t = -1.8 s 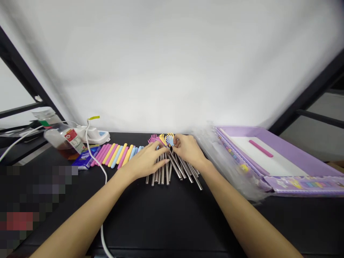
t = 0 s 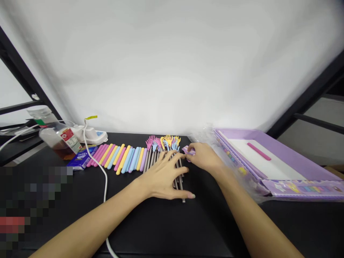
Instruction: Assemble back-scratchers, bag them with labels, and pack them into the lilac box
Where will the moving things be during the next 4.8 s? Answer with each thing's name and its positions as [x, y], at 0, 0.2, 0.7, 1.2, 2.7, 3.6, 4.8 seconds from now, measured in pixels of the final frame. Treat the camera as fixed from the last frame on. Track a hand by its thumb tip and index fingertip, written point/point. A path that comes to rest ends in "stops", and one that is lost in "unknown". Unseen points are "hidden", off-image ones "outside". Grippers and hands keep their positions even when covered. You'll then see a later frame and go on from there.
metal rod with blue claw: hidden hidden hidden hidden [181, 151] [193, 139] [203, 140]
stack of pink labels: [188, 150] [187, 150] [188, 152] [190, 152] [191, 158] stops
pile of metal claw rods: [166, 156] [166, 158] [163, 157] [164, 157] [162, 167] stops
left hand: [194, 200]/[188, 175] [191, 212]/[190, 179] [187, 193]/[187, 178] [192, 199]/[194, 176] [138, 149]/[137, 150] [164, 149]/[169, 146] [164, 150]/[168, 142]
right hand: [187, 154]/[188, 151] [189, 152]/[190, 151] [184, 152]/[192, 150] [190, 154]/[189, 150] [178, 147]/[182, 140] [205, 134]/[207, 139] [209, 124]/[207, 138]

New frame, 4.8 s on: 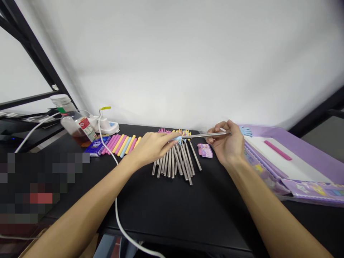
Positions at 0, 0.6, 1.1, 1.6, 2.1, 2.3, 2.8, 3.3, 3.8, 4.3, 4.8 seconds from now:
metal rod with blue claw: [218, 134] [213, 135] [205, 140] [201, 143] [201, 145] [202, 145] [207, 137] [197, 134] [209, 127] [209, 131] [198, 125]
blue handle grip: [175, 140] [163, 141] [165, 144] [165, 146] [166, 146] [167, 147] [177, 144] [184, 139] [151, 134] [127, 131] [142, 135]
left hand: [176, 142]/[180, 134] [167, 123]/[173, 121] [160, 121]/[171, 130] [162, 121]/[172, 132] [164, 124]/[173, 136] [165, 125]/[175, 138] [186, 143]/[186, 136] [181, 143]/[183, 137] [147, 130]/[147, 131] [131, 131]/[131, 133] [153, 126]/[154, 127]
right hand: [227, 117]/[222, 132] [219, 116]/[211, 134] [202, 125]/[195, 144] [194, 131]/[188, 149] [190, 135]/[188, 153] [191, 135]/[189, 153] [196, 126]/[191, 141] [195, 134]/[195, 132] [263, 118]/[264, 127] [274, 128]/[268, 127] [230, 119]/[233, 124]

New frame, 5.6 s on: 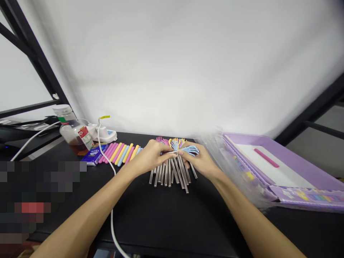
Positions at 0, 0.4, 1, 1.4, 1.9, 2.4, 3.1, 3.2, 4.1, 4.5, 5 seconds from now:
metal rod with blue claw: [184, 150] [187, 146] [199, 138] [210, 140] [203, 136] [201, 132] [203, 134] [195, 133] [190, 133] [207, 135] [200, 134]
blue handle grip: [171, 153] [171, 149] [141, 140] [124, 134] [123, 129] [120, 127] hidden hidden hidden hidden hidden
left hand: [176, 154]/[173, 158] [171, 151]/[172, 147] [143, 145]/[143, 144] [128, 137]/[130, 137] [129, 128]/[131, 127] [127, 128]/[129, 128] [145, 134]/[149, 133] [155, 138]/[157, 135] [145, 137]/[144, 136] [134, 130]/[133, 130] [150, 135]/[151, 134]
right hand: [176, 152]/[181, 156] [180, 144]/[181, 146] [245, 128]/[242, 133] [278, 138]/[270, 141] [267, 141]/[262, 140] [272, 132]/[263, 135] [262, 120]/[253, 133] [226, 121]/[221, 130] [234, 124]/[238, 133] [288, 138]/[287, 142] [234, 129]/[240, 136]

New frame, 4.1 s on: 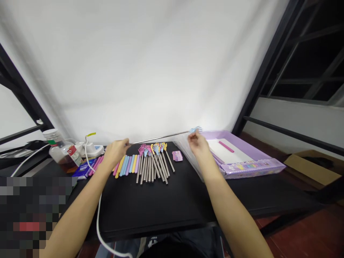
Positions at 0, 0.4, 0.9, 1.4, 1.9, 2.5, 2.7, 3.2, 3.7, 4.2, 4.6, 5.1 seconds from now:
metal rod with blue claw: [166, 136] [178, 136] [172, 136] [166, 145] [170, 138] [170, 138] [162, 125] [157, 127] [164, 130] [149, 126] [146, 146] [158, 155]
blue handle grip: hidden hidden hidden [153, 149] [153, 151] [152, 151] [154, 155] [151, 154] [155, 156] [165, 146] [168, 148] [181, 149]
clear plastic bag: hidden hidden hidden hidden hidden hidden [189, 157] [168, 161] [170, 167] [154, 153] [145, 144] [137, 144]
left hand: [130, 145]/[129, 145] [119, 141]/[119, 141] [133, 143]/[135, 142] [152, 152]/[153, 147] [153, 152]/[155, 150] [156, 152]/[157, 150] [158, 148]/[160, 148] [155, 147]/[159, 146] [160, 152]/[163, 150] [148, 147]/[137, 133] [145, 146]/[143, 140] [150, 149]/[144, 137]
right hand: [195, 125]/[198, 131] [229, 129]/[228, 132] [193, 129]/[198, 133] [160, 144]/[165, 149] [190, 140]/[188, 135] [196, 137]/[194, 135] [170, 144]/[166, 142] [161, 154]/[151, 149] [153, 162]/[154, 161] [164, 145]/[160, 148] [167, 148]/[168, 149] [175, 145]/[185, 153]

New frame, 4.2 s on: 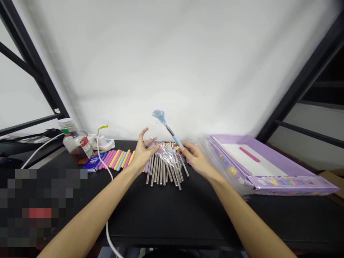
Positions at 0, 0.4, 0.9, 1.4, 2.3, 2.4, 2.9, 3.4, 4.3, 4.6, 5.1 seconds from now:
metal rod with blue claw: [164, 123] [159, 145] [172, 156] [171, 157] [163, 146] [157, 143] [150, 139] [157, 130] [155, 133] [154, 133] [163, 146]
blue handle grip: [181, 147] [185, 150] [198, 152] [197, 153] [184, 151] [179, 151] [168, 154] [169, 154] [168, 153] [170, 155] [175, 170]
clear plastic bag: [168, 153] [158, 143] [150, 141] [148, 145] [154, 147] [155, 145] [151, 140] [162, 143] [161, 144] [162, 144] [168, 160]
left hand: [162, 146]/[150, 130] [157, 145]/[156, 138] [163, 149]/[157, 135] [160, 145]/[157, 140] [164, 144]/[161, 136] [168, 146]/[165, 138] [162, 141]/[158, 132] [174, 155]/[172, 143] [173, 152]/[170, 142] [172, 151]/[171, 148] [163, 143]/[162, 135]
right hand: [180, 146]/[175, 148] [184, 149]/[184, 151] [192, 147]/[203, 157] [190, 148]/[200, 156] [185, 147]/[188, 150] [182, 148]/[186, 149] [175, 167]/[177, 163] [173, 165]/[182, 156] [175, 165]/[176, 164] [175, 160]/[178, 159] [176, 180]/[183, 180]

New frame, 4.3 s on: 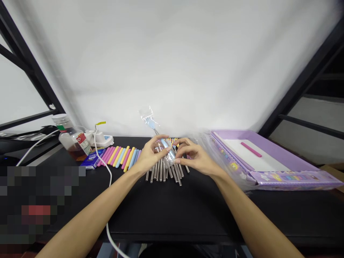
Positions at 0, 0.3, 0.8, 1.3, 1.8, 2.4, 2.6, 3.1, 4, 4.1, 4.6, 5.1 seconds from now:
metal rod with blue claw: [154, 128] [153, 128] [162, 142] [166, 160] [171, 165] [172, 171] [171, 172] [176, 176] stops
blue handle grip: [168, 149] [170, 151] [175, 166] [181, 196] [187, 203] [192, 209] [192, 209] [196, 216] stops
clear plastic bag: [161, 140] [161, 140] [168, 156] [178, 191] [186, 199] [188, 203] [188, 203] [190, 205] stops
pink paper label: hidden hidden hidden hidden [192, 150] [173, 146] [170, 147] [171, 146] [170, 147] [170, 147] [169, 148] [170, 152]
left hand: [172, 148]/[169, 138] [172, 147]/[171, 144] [162, 139]/[161, 130] [170, 153]/[170, 142] [166, 151]/[169, 145] [165, 143]/[164, 145] [165, 141]/[166, 145] [166, 140]/[171, 142] [171, 147]/[172, 141] [171, 147]/[171, 140] [170, 147]/[170, 139] [168, 145]/[169, 138]
right hand: [175, 162]/[177, 161] [175, 156]/[178, 155] [176, 177]/[183, 177] [192, 148]/[193, 147] [190, 150]/[193, 150] [177, 151]/[174, 149] [177, 151]/[170, 151] [182, 146]/[176, 144] [179, 147]/[174, 144] [180, 148]/[174, 145] [178, 151]/[171, 149] [177, 153]/[170, 150]

